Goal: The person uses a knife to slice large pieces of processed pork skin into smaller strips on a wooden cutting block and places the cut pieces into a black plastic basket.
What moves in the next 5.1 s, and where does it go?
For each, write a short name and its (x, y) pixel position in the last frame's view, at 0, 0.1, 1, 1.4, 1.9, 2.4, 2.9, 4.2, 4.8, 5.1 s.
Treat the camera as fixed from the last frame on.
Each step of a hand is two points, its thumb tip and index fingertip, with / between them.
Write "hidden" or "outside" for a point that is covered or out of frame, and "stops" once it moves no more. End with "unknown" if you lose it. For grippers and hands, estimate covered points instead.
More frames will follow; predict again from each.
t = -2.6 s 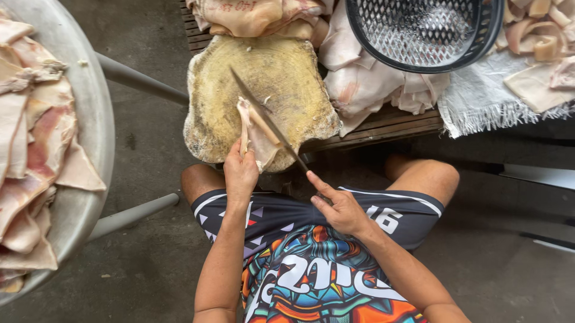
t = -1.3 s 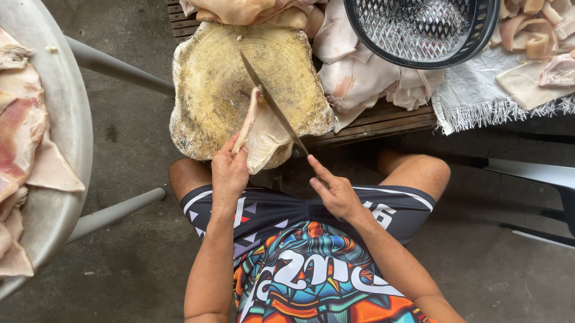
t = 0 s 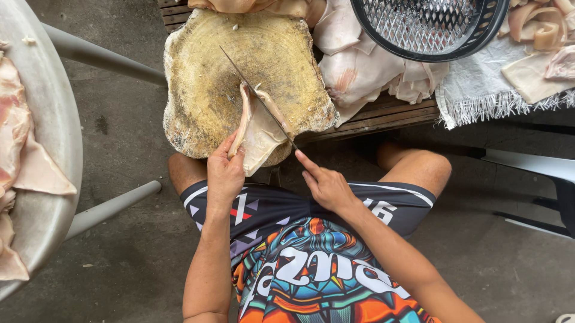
large machete-style knife: (263, 104) (258, 94) (276, 97) (243, 110) (263, 101) (255, 107) (257, 113) (263, 100) (248, 111) (254, 112)
folded piece of pork skin: (260, 131) (255, 126) (248, 126) (263, 124) (259, 131) (262, 128) (262, 129) (248, 125) (254, 120) (256, 119)
left hand: (242, 148)/(242, 130) (240, 148)/(238, 128) (240, 140)/(240, 128) (254, 142)/(250, 126) (244, 143)/(240, 130) (245, 143)/(242, 131) (248, 142)/(244, 130) (243, 129)/(241, 118) (245, 130)/(238, 119) (248, 131)/(241, 118)
right hand: (303, 175)/(298, 149) (298, 167)/(294, 140) (310, 169)/(309, 139) (289, 182)/(284, 156) (300, 178)/(298, 153) (298, 180)/(294, 155) (300, 183)/(294, 159) (310, 167)/(304, 143) (296, 183)/(291, 159) (297, 179)/(292, 156)

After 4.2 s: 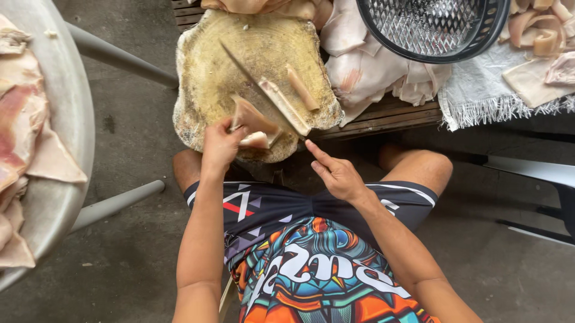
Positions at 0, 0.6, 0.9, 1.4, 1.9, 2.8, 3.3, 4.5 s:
large machete-style knife: (270, 99) (255, 109) (260, 110) (247, 85) (253, 100) (256, 103) (258, 100) (256, 117)
folded piece of pork skin: (253, 124) (259, 119) (261, 119) (263, 116) (265, 122) (262, 126) (272, 136) (264, 126)
left hand: (248, 127)/(246, 117) (251, 128)/(244, 118) (253, 129)/(246, 117) (256, 133)/(251, 122) (256, 136)/(252, 125) (252, 131)/(247, 127) (257, 136)/(255, 127) (254, 129)/(247, 122)
right hand: (313, 164)/(308, 141) (299, 180)/(294, 156) (300, 177)/(295, 153) (287, 153)/(281, 126) (294, 163)/(289, 139) (298, 165)/(293, 139) (295, 154)/(290, 129) (300, 183)/(295, 158)

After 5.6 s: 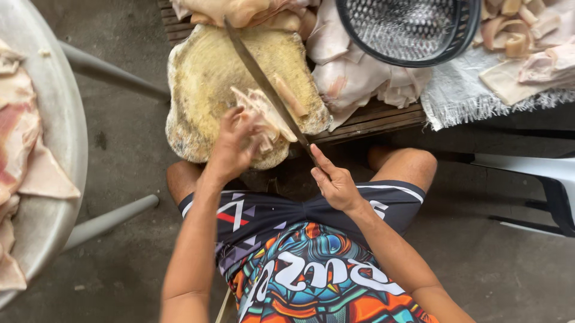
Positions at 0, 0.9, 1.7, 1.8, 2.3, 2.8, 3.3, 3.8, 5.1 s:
large machete-style knife: (274, 97) (332, 86) (461, 53) (497, 47) (475, 65) (459, 59) (415, 69) (391, 75) (307, 127)
folded piece of pork skin: (263, 121) (288, 115) (422, 24) outside hidden hidden hidden hidden hidden
black plastic basket: (407, 15) (407, 15) (407, 15) (407, 15) (363, 53) (357, 9) outside outside hidden
long pale piece of pork skin: (327, 39) (327, 39) (327, 39) (327, 39) (327, 39) (327, 39) (327, 39) (332, 49) (241, 119)
left hand: (259, 142)/(259, 117) (285, 117)/(300, 102) (430, 3)/(420, 14) outside (314, 73)/(299, 74) (296, 26)/(293, 15) outside (340, 67)/(324, 39) (228, 122)/(233, 118)
right hand: (313, 174)/(312, 147) (342, 156)/(348, 132) (430, 124)/(452, 107) (459, 113)/(483, 98) (450, 119)/(467, 108) (437, 129)/(457, 111) (402, 127)/(418, 110) (374, 130)/(391, 115) (321, 178)/(325, 153)

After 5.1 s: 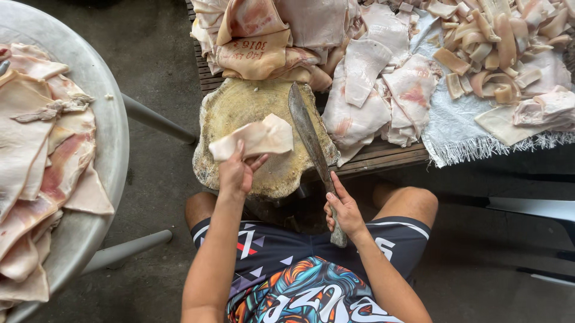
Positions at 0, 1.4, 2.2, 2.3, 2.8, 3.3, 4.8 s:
large machete-style knife: (314, 148) (274, 142) (283, 146) (288, 146) (282, 121) (281, 129) (285, 133)
long pale piece of pork skin: (253, 139) (256, 163) (253, 164) (252, 163) (251, 164) (263, 157) (259, 161)
left hand: (242, 142)/(246, 139) (227, 175)/(222, 166) (226, 170)/(220, 162) (223, 169)/(218, 161) (220, 170)/(215, 161) (233, 171)/(228, 163) (240, 167)/(238, 158)
right hand: (328, 197)/(332, 173) (299, 204)/(298, 179) (316, 200)/(313, 176) (319, 199)/(315, 174) (311, 216)/(314, 191) (308, 199)/(307, 173) (313, 196)/(313, 171)

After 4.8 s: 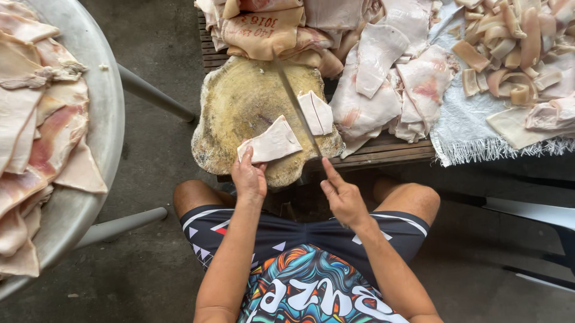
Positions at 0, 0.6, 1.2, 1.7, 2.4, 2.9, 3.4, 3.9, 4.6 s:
large machete-style knife: (302, 117) (302, 101) (291, 137) (289, 142) (294, 118) (269, 127) (273, 118) (291, 111) (366, 110)
long pale piece of pork skin: (270, 144) (274, 139) (278, 145) (270, 143) (270, 146) (279, 142) (280, 139) (293, 130) (319, 122)
left hand: (250, 148)/(248, 139) (251, 155)/(249, 144) (257, 154)/(254, 140) (252, 147)/(250, 142) (263, 135)/(268, 123) (264, 148)/(260, 138) (262, 149)/(260, 140) (280, 135)/(273, 120) (309, 114)/(325, 110)
right hand: (325, 184)/(327, 159) (331, 209)/(339, 180) (314, 195)/(315, 169) (315, 206)/(315, 180) (318, 183)/(320, 158) (295, 190)/(293, 165) (305, 195)/(305, 173) (316, 180)/(317, 155) (364, 180)/(377, 154)

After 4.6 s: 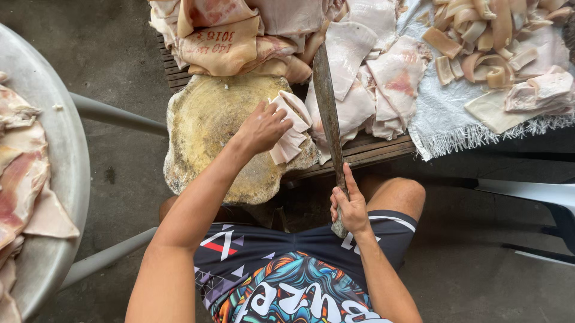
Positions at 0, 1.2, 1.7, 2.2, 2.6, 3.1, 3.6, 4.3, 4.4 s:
large machete-style knife: (330, 121) (304, 127) (332, 106) (456, 65) (411, 53) (364, 106) (288, 127) (285, 122) (284, 113)
long pale piece of pork skin: (287, 135) (287, 147) (305, 117) (452, 28) stops
tapered flat piece of pork skin: (347, 54) (347, 54) (347, 54) (347, 54) (349, 66) (305, 132) (250, 153) (250, 154) (248, 147)
left hand: (275, 129)/(291, 123) (275, 149)/(282, 134) (309, 124)/(306, 108) (429, 51)/(419, 23) (351, 79)/(335, 71) (292, 131)/(292, 121) (276, 148)/(271, 138) (273, 160)/(271, 162) (220, 168)/(223, 168)
right hand: (335, 191)/(346, 164) (314, 190)/(320, 164) (335, 179)/(346, 154) (417, 125)/(443, 112) (393, 106)/(417, 82) (369, 179)/(383, 146) (311, 176)/(312, 148) (309, 168)/(308, 141) (309, 169)/(309, 143)

